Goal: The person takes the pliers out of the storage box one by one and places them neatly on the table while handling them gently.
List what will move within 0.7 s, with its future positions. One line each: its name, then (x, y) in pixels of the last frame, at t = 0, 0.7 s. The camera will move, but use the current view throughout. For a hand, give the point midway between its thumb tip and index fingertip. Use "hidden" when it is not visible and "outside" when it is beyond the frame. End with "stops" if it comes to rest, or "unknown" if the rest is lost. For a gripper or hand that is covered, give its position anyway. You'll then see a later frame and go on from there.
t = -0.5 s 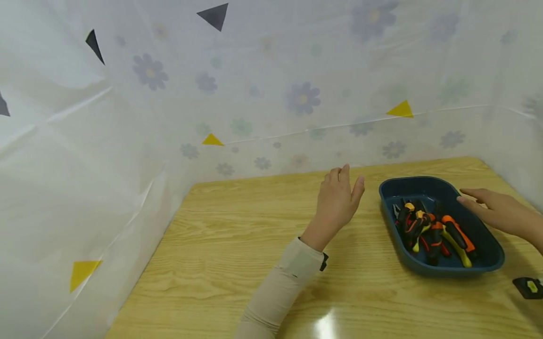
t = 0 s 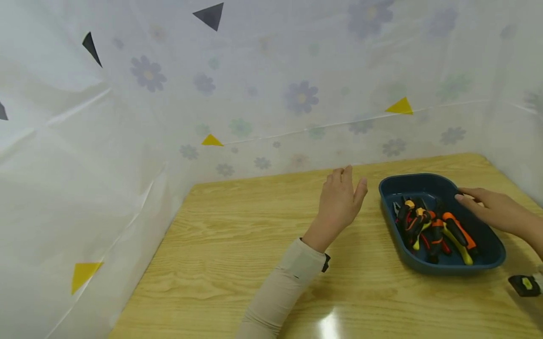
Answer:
left hand: (361, 173) (385, 188)

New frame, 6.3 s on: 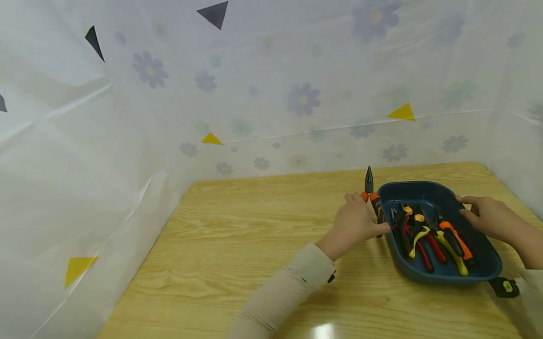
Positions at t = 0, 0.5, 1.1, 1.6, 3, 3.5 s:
black and red-orange long-nose pliers: hidden (367, 216) (369, 232) (370, 234) (373, 234) (376, 235)

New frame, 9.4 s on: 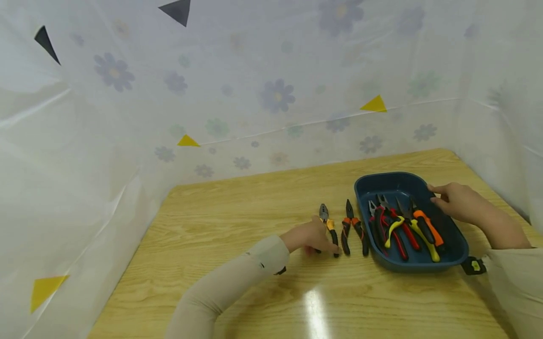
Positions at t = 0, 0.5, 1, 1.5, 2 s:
left hand: (332, 231) (331, 228) (345, 218) (383, 214) (405, 219)

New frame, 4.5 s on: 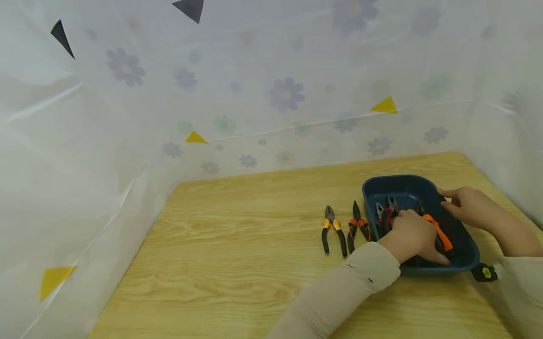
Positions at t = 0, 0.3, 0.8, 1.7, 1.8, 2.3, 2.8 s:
yellow and black needle-nose pliers: (413, 230) (412, 230) (411, 230) (411, 232) (411, 231) (413, 229) (408, 208)
left hand: (441, 249) (437, 245) (436, 245) (426, 246) (426, 248) (423, 247) (415, 227)

